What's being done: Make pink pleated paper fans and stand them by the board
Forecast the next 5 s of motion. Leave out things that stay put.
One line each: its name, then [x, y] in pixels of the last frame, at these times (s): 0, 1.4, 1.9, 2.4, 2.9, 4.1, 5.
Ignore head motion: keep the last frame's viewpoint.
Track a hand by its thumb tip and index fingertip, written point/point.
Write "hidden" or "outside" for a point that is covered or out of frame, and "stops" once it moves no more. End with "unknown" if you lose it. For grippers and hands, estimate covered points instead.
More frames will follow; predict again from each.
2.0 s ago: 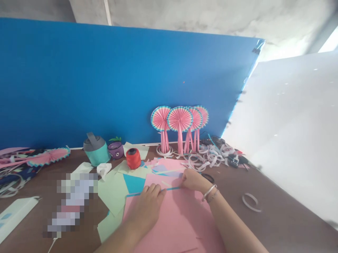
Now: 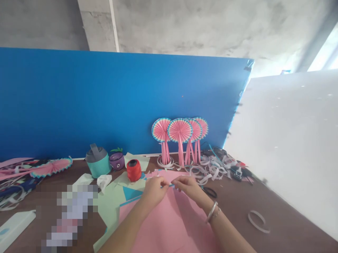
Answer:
pink paper sheet with blue edge: [157, 221] [156, 221] [153, 234] [144, 238] [161, 239] [167, 237] [167, 237]
thin pale green paper strip: hidden hidden hidden hidden [168, 191] [164, 189] [157, 200]
left hand: [166, 186]/[169, 188] [168, 185]/[164, 188] [160, 195]/[164, 192] outside outside/[200, 243] [161, 189]/[161, 191] [143, 199]/[144, 204]
right hand: [174, 181]/[172, 186] [175, 184]/[174, 187] [175, 191]/[177, 197] [175, 199]/[171, 200] [169, 192]/[171, 195] [167, 190]/[168, 192] [171, 202]/[172, 203]

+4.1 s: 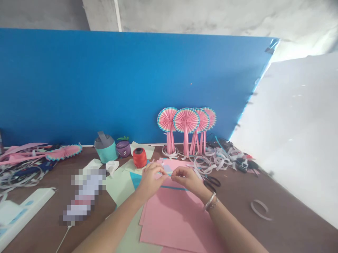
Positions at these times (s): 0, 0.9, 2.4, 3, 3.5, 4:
thin pale green paper strip: [170, 176] [162, 186] [163, 186] stops
left hand: [167, 175]/[167, 177] [149, 184]/[150, 188] [149, 184]/[149, 189] [149, 185]/[149, 186] [149, 186]/[149, 187] [144, 182]/[150, 180]
right hand: [173, 177]/[173, 179] [176, 188]/[176, 189] [177, 189]/[176, 189] [176, 189]/[177, 190] [177, 189]/[175, 189] [183, 185]/[187, 189]

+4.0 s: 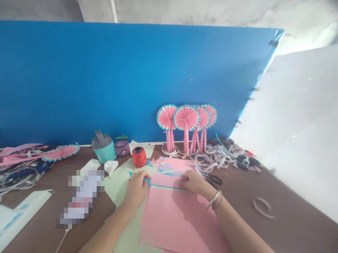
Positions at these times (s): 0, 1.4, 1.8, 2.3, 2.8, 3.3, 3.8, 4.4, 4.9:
pink paper sheet with blue edge: [172, 216] [172, 216] [172, 216] [172, 216] [172, 216] [172, 218] [170, 218] [162, 220] [162, 220]
thin whitish paper strip: hidden hidden hidden hidden hidden hidden [189, 175] [181, 167] [173, 168]
left hand: [144, 182]/[150, 180] [174, 213]/[177, 201] [174, 213]/[177, 202] [173, 212]/[177, 201] [172, 213]/[173, 205] [164, 201]/[168, 205] [162, 202]/[168, 204] [165, 203]/[170, 205] [165, 192]/[169, 188]
right hand: [184, 184]/[188, 188] [185, 186]/[191, 189] [187, 188]/[190, 191] [188, 188]/[188, 189] [178, 170]/[174, 167] [181, 167]/[179, 169] [184, 165]/[180, 165] [180, 167]/[176, 160] [177, 178]/[172, 157]

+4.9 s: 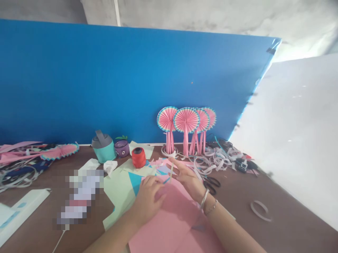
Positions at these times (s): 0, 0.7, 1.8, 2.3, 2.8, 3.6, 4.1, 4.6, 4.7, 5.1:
thin whitish paper strip: [172, 169] [161, 173] [167, 187] stops
left hand: [164, 193]/[168, 189] [159, 189]/[163, 192] [161, 203]/[168, 204] [160, 202]/[168, 204] [162, 201]/[167, 203] [162, 200]/[167, 201] stops
right hand: [176, 179]/[171, 158] [170, 186]/[157, 175] [174, 182]/[174, 187] [173, 181]/[177, 188] [173, 182]/[176, 189] [174, 182]/[175, 187] stops

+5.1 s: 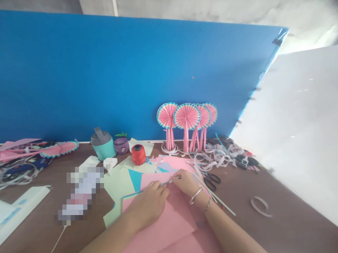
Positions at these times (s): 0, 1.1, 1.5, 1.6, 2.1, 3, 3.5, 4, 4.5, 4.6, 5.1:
pink paper sheet with blue edge: [160, 217] [160, 217] [160, 217] [162, 215] [162, 209] [144, 211] [144, 211] [145, 211] [147, 209] [150, 209] [171, 187]
left hand: [162, 199]/[167, 196] [163, 199]/[170, 193] [162, 200]/[170, 193] [162, 198]/[170, 191] [160, 196]/[170, 189] [160, 181]/[161, 185] [158, 180]/[161, 184] [161, 181]/[162, 182] [162, 181]/[161, 181] [161, 180]/[161, 183] [141, 167]/[139, 175]
right hand: [174, 178]/[174, 184] [180, 180]/[178, 183] [178, 178]/[179, 182] [177, 176]/[176, 179] [176, 177]/[175, 180] [165, 180]/[163, 185] [169, 172]/[167, 176] [183, 166]/[177, 153] [168, 186]/[165, 190] [169, 181]/[165, 184] [180, 173]/[177, 167]

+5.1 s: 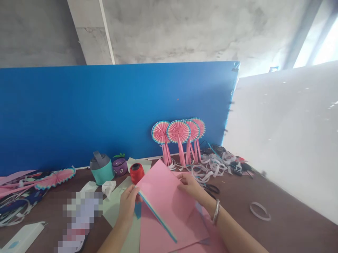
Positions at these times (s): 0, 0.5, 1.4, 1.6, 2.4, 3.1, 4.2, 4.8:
pink paper sheet with blue edge: [170, 202] [172, 218] [169, 215] stops
thin pale green paper strip: [158, 214] [182, 238] hidden hidden hidden hidden [172, 244] [172, 244]
white tape roll: hidden hidden [188, 162] [188, 162] [198, 170] stops
length of white tape: hidden hidden hidden hidden [173, 176] [166, 175] [158, 182] [162, 189]
left hand: [140, 186]/[138, 195] [152, 195]/[152, 188] [150, 196]/[155, 197] [151, 195]/[156, 194] [166, 221]/[170, 223] [160, 201]/[160, 184] [140, 183]/[139, 185] [141, 190]/[142, 192]
right hand: [179, 187]/[175, 182] [177, 194]/[167, 190] [186, 170]/[185, 170] [186, 171]/[184, 171] [203, 179]/[200, 179] [175, 186]/[169, 186] [177, 179]/[177, 186] [187, 183]/[185, 190]

